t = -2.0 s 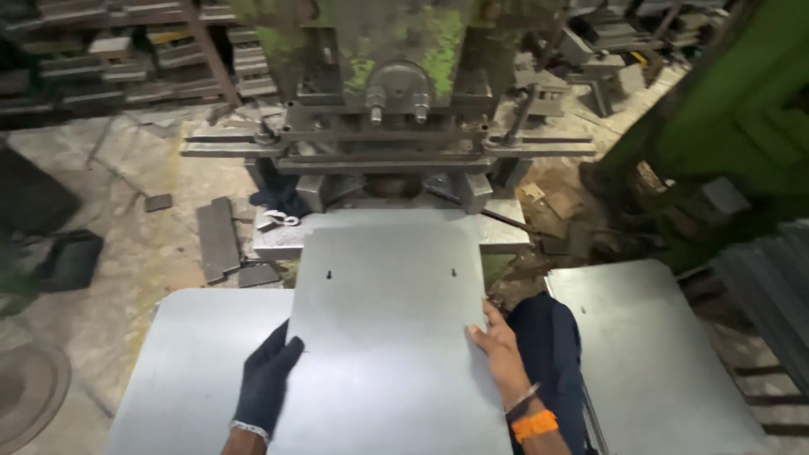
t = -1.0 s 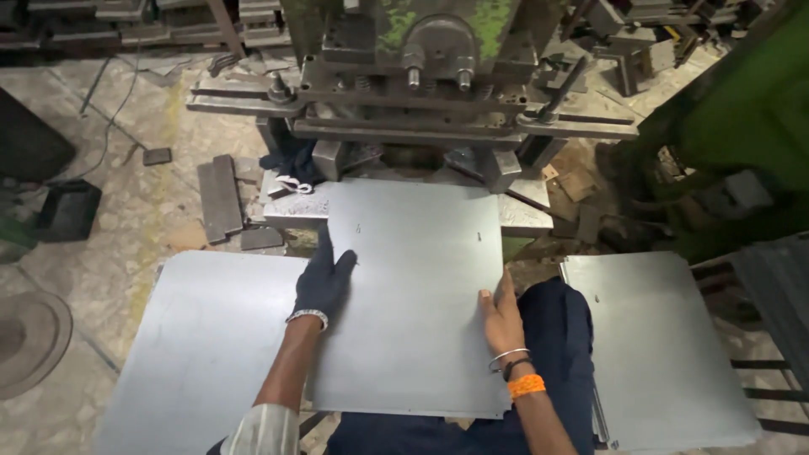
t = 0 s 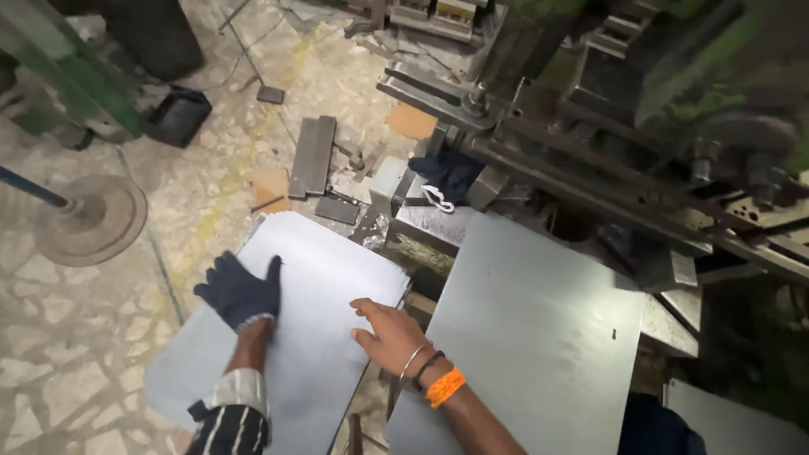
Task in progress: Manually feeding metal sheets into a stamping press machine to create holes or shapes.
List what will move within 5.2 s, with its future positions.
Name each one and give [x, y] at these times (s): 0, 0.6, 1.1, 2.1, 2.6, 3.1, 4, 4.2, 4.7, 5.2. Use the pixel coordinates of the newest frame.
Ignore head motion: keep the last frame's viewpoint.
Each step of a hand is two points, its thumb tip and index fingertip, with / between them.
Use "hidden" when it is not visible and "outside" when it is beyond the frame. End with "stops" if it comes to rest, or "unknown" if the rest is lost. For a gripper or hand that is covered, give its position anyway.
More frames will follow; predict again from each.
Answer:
grey metal sheet: [288, 335] [278, 337] [284, 320] [435, 332] [589, 297] [586, 254] [602, 253] [597, 253] [595, 259] [608, 278]
left hand: [278, 259]/[225, 255] [321, 267]/[284, 239] [244, 241]/[200, 243] [269, 271]/[304, 255] [504, 274]/[485, 245] [545, 207]/[512, 189] [533, 205]/[509, 193] [520, 202]/[498, 193] [536, 201]/[508, 194] [544, 225]/[504, 198]
right hand: [360, 334]/[355, 307] [351, 348]/[362, 339] [364, 347]/[360, 314] [556, 376]/[558, 335] [686, 345]/[683, 321] [654, 267]/[658, 257] [673, 263]/[674, 259] [666, 262]/[669, 262] [657, 263]/[659, 266] [670, 285]/[685, 263]

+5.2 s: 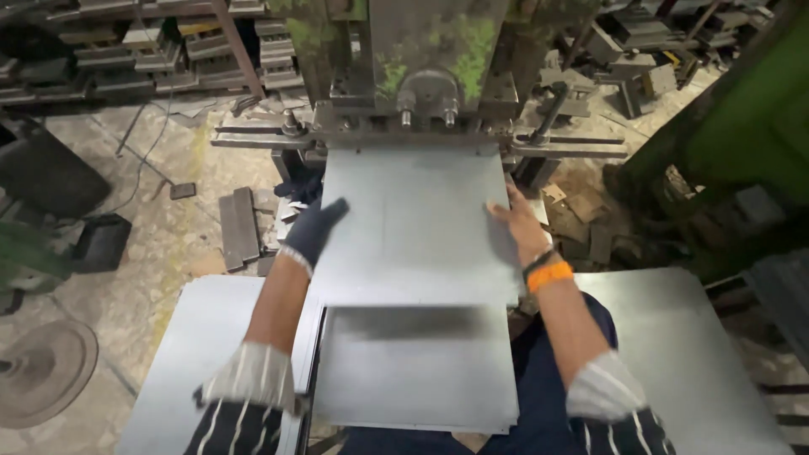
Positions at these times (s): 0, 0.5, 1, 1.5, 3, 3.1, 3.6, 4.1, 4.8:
grey metal sheet: [415, 221] [409, 362] [415, 327] [416, 367] stops
grey metal sheet: [202, 367] [202, 367] [202, 367] [202, 367] [166, 374] [192, 351] [346, 325] [410, 248] [414, 207]
left hand: [361, 202]/[337, 195] [321, 355]/[311, 317] [356, 290]/[326, 267] [325, 288]/[316, 275] [55, 320]/[59, 351] [80, 338]/[83, 315] [237, 340]/[281, 332] [330, 260]/[324, 244] [340, 188]/[331, 193]
right hand: [486, 208]/[493, 187] [494, 361]/[500, 317] [482, 311]/[506, 288] [443, 321]/[453, 283] [268, 321]/[277, 296] [288, 302]/[284, 298] [472, 301]/[468, 271] [502, 246]/[502, 232] [495, 194]/[497, 185]

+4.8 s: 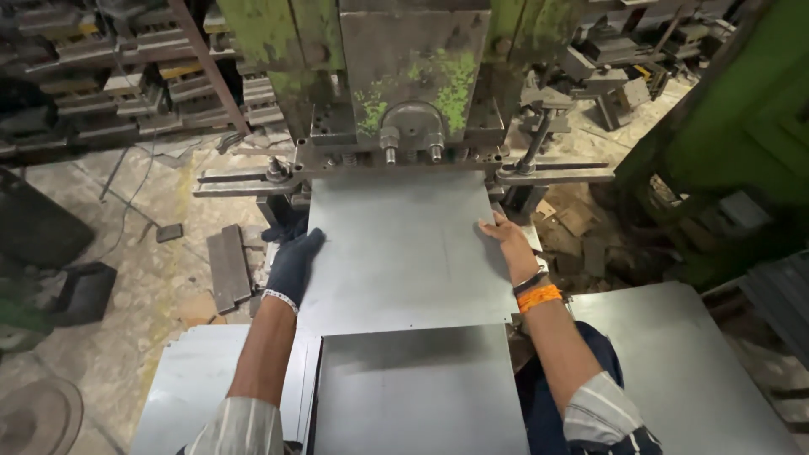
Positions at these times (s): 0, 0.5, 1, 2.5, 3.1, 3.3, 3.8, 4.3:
grey metal sheet: [404, 246] [403, 251] [406, 250] [417, 367] [412, 362] [423, 402] stops
grey metal sheet: [209, 398] [209, 398] [209, 398] [209, 398] [209, 398] [209, 398] [209, 398] outside
left hand: [333, 228]/[325, 232] [322, 231]/[318, 232] [331, 231]/[324, 233] [329, 349]/[304, 319] [345, 328]/[326, 308] [317, 323]/[306, 314] [218, 362]/[186, 348] [140, 423]/[125, 449]
right hand: [482, 226]/[484, 216] [487, 228]/[489, 217] [475, 224]/[479, 218] [493, 350]/[512, 321] [460, 343]/[486, 306] [378, 344]/[374, 307] [270, 398]/[270, 373] [267, 404]/[262, 385]

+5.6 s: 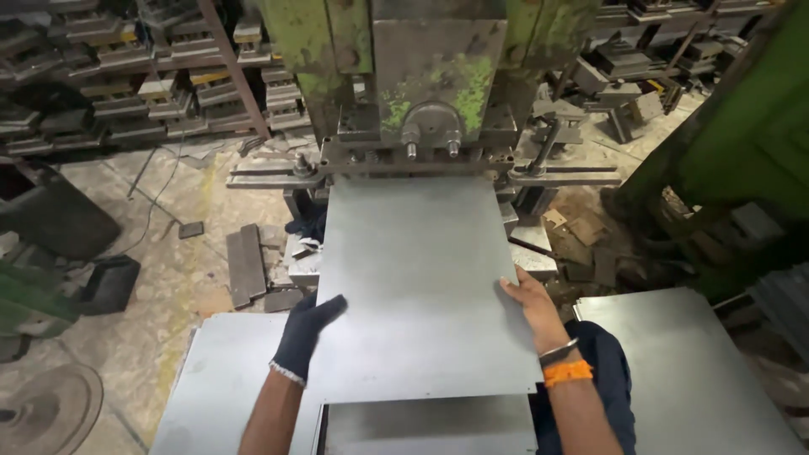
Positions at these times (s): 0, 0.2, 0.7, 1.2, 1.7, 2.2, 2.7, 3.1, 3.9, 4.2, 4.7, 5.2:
grey metal sheet: [420, 284] [422, 285] [424, 250] [427, 241] [425, 241] [424, 243] [423, 248] [423, 329] [426, 356] [424, 348] stops
grey metal sheet: [225, 392] [225, 392] [225, 392] [225, 392] [225, 392] [225, 392] [225, 392] [225, 392] [225, 392] [225, 392] [225, 392] [223, 431]
left hand: [341, 305]/[333, 292] [340, 298]/[335, 289] [347, 243]/[340, 233] [355, 233]/[343, 228] [357, 231]/[345, 229] [356, 230]/[345, 229] [364, 232]/[349, 232] [348, 338]/[329, 304] [366, 331]/[340, 307] [324, 328]/[323, 324] [245, 336]/[216, 322] [183, 383]/[159, 407]
right hand: [499, 278]/[496, 262] [499, 273]/[499, 260] [497, 225]/[504, 217] [493, 219]/[496, 213] [496, 224]/[499, 218] [487, 222]/[490, 216] [488, 220]/[490, 208] [500, 323]/[505, 294] [490, 338]/[511, 317] [442, 342]/[455, 298] [285, 343]/[289, 323] [293, 359]/[295, 340]

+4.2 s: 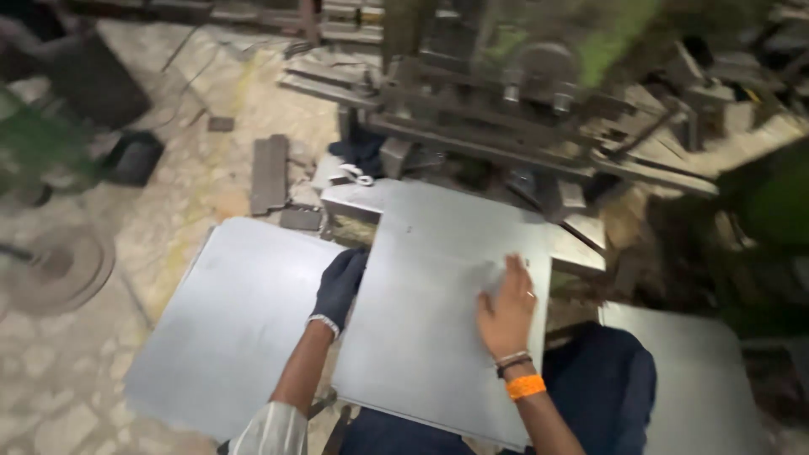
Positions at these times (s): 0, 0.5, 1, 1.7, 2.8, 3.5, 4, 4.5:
grey metal sheet: [234, 329] [234, 329] [249, 333] [304, 294] [495, 213] [498, 200] [499, 204] [495, 206]
left hand: [361, 255]/[358, 251] [278, 244]/[251, 222] [207, 274]/[180, 291] [211, 241]/[215, 227] [423, 197]/[391, 183] [431, 160]/[410, 154] [425, 166]/[413, 164] [427, 166]/[412, 167]
right hand: [479, 298]/[506, 257] [316, 261]/[322, 242] [321, 278]/[324, 260] [431, 302]/[410, 283] [562, 212]/[563, 203] [565, 192]/[569, 190] [568, 194]/[574, 190] [563, 197]/[567, 192]

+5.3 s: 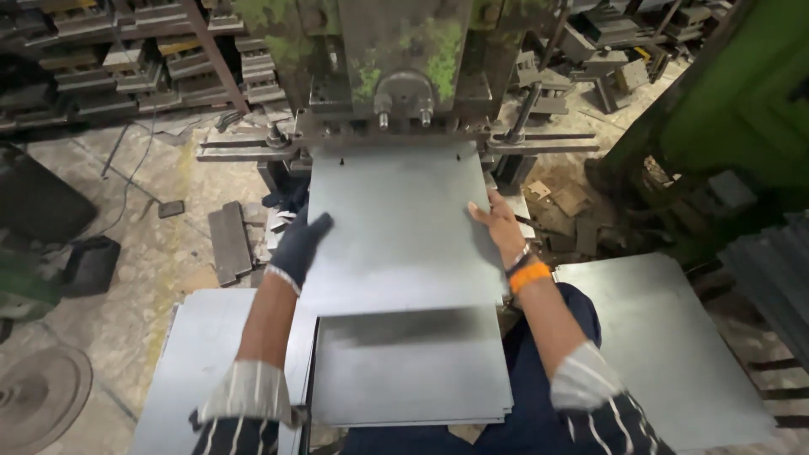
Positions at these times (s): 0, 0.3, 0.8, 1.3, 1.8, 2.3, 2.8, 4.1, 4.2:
grey metal sheet: [401, 227] [404, 305] [418, 312] [417, 308] [419, 312] [408, 306] stops
grey metal sheet: [209, 367] [209, 367] [209, 367] [209, 367] [209, 367] [209, 367] [209, 367] [129, 307] [206, 296]
left hand: [336, 210]/[322, 201] [337, 309]/[312, 279] [343, 311]/[324, 283] [341, 285]/[317, 270] [375, 276]/[335, 248] [322, 264]/[314, 258] [237, 322]/[193, 307] [182, 292]/[178, 297] [229, 283]/[237, 283]
right hand: [462, 204]/[468, 189] [478, 294]/[485, 266] [483, 293]/[488, 267] [477, 290]/[504, 269] [457, 266]/[492, 242] [408, 271]/[420, 233] [290, 322]/[280, 293] [337, 319]/[338, 309] [396, 300]/[411, 281]

